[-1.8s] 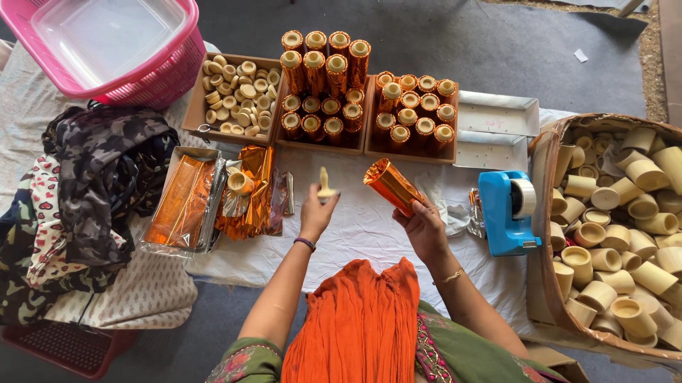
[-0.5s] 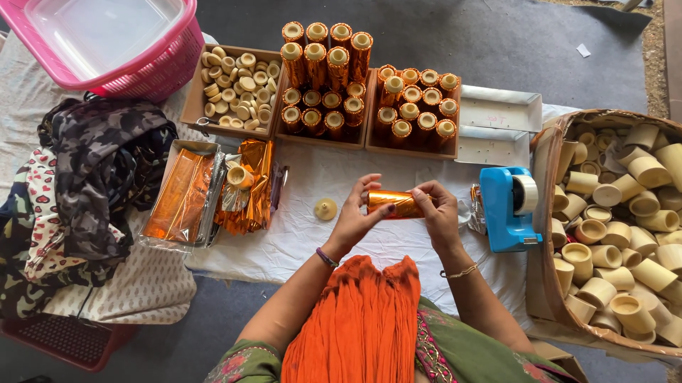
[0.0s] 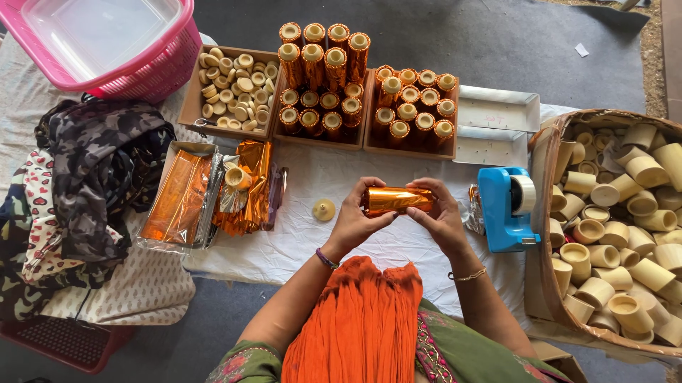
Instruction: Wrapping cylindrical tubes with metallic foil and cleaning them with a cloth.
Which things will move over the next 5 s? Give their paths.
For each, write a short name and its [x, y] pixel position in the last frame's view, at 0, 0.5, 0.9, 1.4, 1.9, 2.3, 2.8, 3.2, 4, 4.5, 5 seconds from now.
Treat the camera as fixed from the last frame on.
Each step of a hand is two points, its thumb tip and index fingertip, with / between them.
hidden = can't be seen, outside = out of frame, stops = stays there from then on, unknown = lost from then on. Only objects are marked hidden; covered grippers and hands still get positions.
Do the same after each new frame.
orange foil-wrapped tube: [399, 201] [400, 201] [412, 216] [438, 173] [499, 102] [480, 97] [480, 99] [473, 97] stops
wooden disc tool with peg handle: [323, 210] [323, 210] [323, 210] [323, 210] [323, 210] [323, 210] [323, 210] [335, 213] [398, 217] [478, 131] [609, 179]
left hand: [395, 214]/[385, 186] [412, 227]/[394, 178] [403, 232]/[401, 196] [392, 225]/[364, 167] [352, 235]/[342, 199] [341, 238]/[326, 204] [350, 231]/[328, 192] [336, 214]/[336, 203] [404, 219]/[396, 203] [360, 268]/[347, 216] [356, 267]/[346, 216]
right hand: [409, 211]/[415, 184] [427, 212]/[418, 190] [400, 249]/[398, 192] [422, 193]/[433, 174] [475, 115]/[497, 102] [466, 113]/[481, 95] [466, 116]/[481, 100] [491, 115]/[516, 101] [396, 225]/[396, 212] [478, 134]/[484, 125] [595, 187]/[612, 174]

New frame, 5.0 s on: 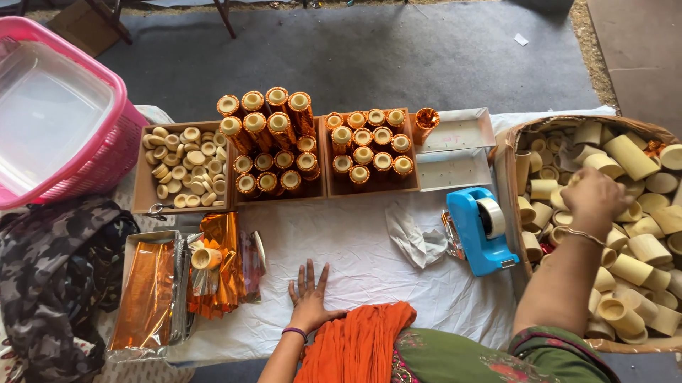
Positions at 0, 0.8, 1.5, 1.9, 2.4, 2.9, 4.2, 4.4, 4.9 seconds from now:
wooden disc tool with peg handle: [575, 179] hidden hidden hidden hidden [639, 206] stops
short cream tube: hidden hidden hidden hidden hidden hidden [589, 198] [620, 185] [604, 202]
right hand: [564, 190]/[577, 172] [513, 134]/[520, 132] [523, 143]/[531, 137] [516, 151]/[520, 152] [544, 134]/[555, 125] [597, 182]/[614, 170] [569, 197]/[587, 191] [633, 192]/[616, 185] [614, 199]/[626, 196]

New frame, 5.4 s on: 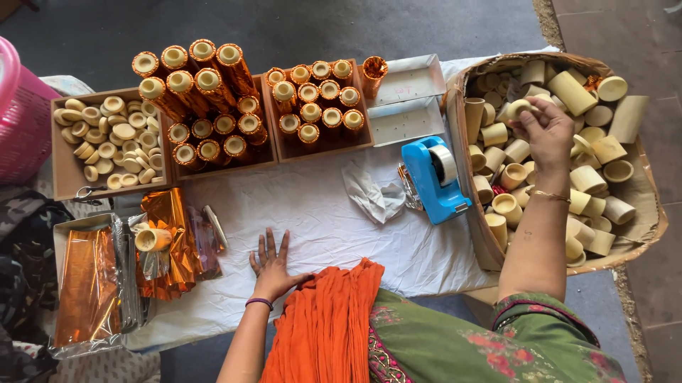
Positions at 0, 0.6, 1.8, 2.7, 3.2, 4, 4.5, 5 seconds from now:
wooden disc tool with peg handle: [582, 147] [582, 147] [582, 147] [582, 147] [582, 147] [508, 92] [377, 65] [378, 64]
right hand: [525, 110]/[527, 98] [489, 98]/[494, 95] [473, 147]/[474, 135] [480, 134]/[467, 119] [557, 157]/[584, 152] [523, 88]/[528, 82] [390, 60]/[385, 51] [386, 57]/[385, 50]

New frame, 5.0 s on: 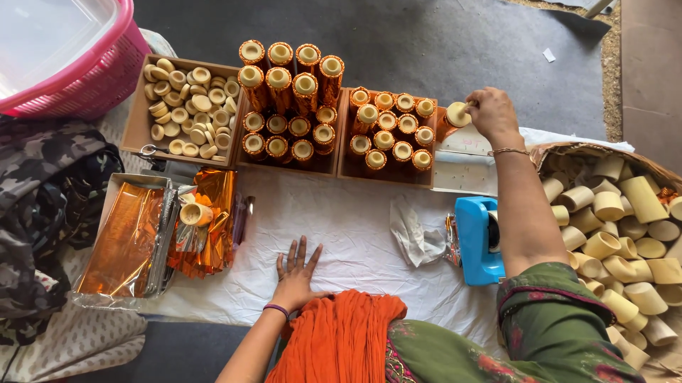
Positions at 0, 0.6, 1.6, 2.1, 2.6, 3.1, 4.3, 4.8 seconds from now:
white wiping cloth: [417, 234] [417, 234] [417, 234] [417, 234] [404, 238] [327, 254] [353, 241] [332, 234]
long bare cream tube: [550, 190] [550, 190] [545, 182] [538, 211] [325, 279] [319, 263] [329, 267] [316, 244]
left hand: [331, 298]/[320, 246] [332, 297]/[322, 245] [299, 304]/[306, 278] [304, 284]/[302, 274] [329, 272]/[330, 262] [309, 244]/[321, 238] [321, 244]/[337, 244] [302, 222]/[312, 203]
right hand: [467, 108]/[467, 101] [466, 118]/[496, 73] [525, 183]/[557, 170] [527, 206]/[562, 188] [391, 253]/[407, 231] [335, 284]/[335, 271] [344, 259]/[353, 239] [319, 289]/[322, 254]

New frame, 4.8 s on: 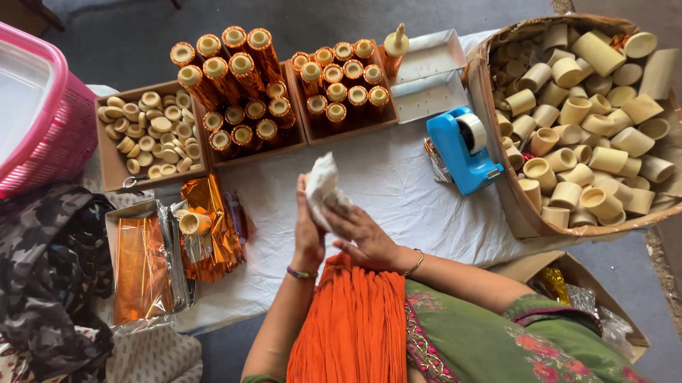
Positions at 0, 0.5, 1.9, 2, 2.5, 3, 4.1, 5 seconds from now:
white wiping cloth: [325, 188] [326, 193] [323, 196] [333, 202] [343, 183] [375, 205] [378, 205] [371, 213]
long bare cream tube: [318, 207] [331, 220] [325, 223] [325, 222] [340, 220] [348, 224] [340, 225] [336, 222]
left hand: [297, 192]/[301, 174] [338, 212]/[331, 206] [296, 211]/[313, 206] [292, 207]/[319, 203] [358, 229]/[341, 205] [358, 241]/[345, 209] [344, 242]/[330, 220] [331, 227]/[323, 219]
right hand: [333, 243]/[324, 210] [324, 193]/[324, 197] [326, 247]/[321, 207] [329, 248]/[326, 220] [355, 210]/[344, 198] [366, 203]/[357, 199] [368, 194]/[359, 195] [352, 223]/[359, 217]

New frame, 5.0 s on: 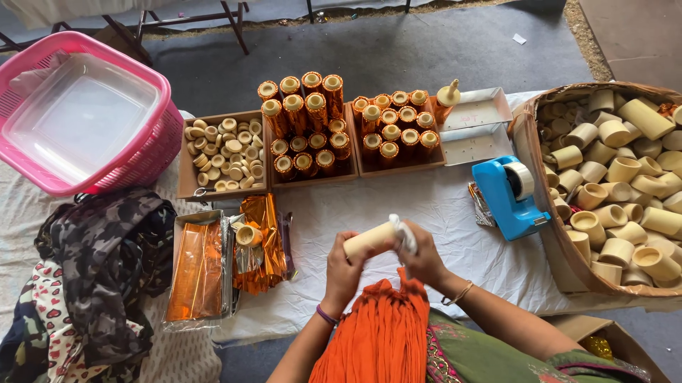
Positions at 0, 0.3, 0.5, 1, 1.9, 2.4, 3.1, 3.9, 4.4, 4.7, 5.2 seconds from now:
white wiping cloth: [404, 236] [400, 242] [406, 235] [410, 231] [402, 234] [407, 233] [407, 255] [407, 233] [412, 240] [421, 230] [421, 219]
long bare cream tube: [371, 240] [373, 243] [372, 242] [379, 241] [373, 246] [380, 249] [382, 259] [392, 269] [391, 252] [402, 247] [404, 240]
left hand: [367, 245]/[358, 237] [348, 238]/[360, 239] [369, 245]/[360, 233] [385, 255]/[370, 232] [381, 261]/[363, 235] [388, 259]/[373, 237] [363, 248]/[377, 254] [389, 260]/[399, 234] [397, 270]/[390, 224] [408, 263]/[390, 208] [410, 260]/[391, 204]
right hand: [387, 242]/[393, 239] [381, 254]/[392, 239] [392, 237]/[391, 232] [397, 227]/[396, 233] [387, 237]/[389, 235] [394, 231]/[391, 231] [386, 273]/[399, 255] [396, 239]/[402, 245] [398, 245]/[405, 241] [408, 225]/[407, 235] [407, 212]/[411, 228]

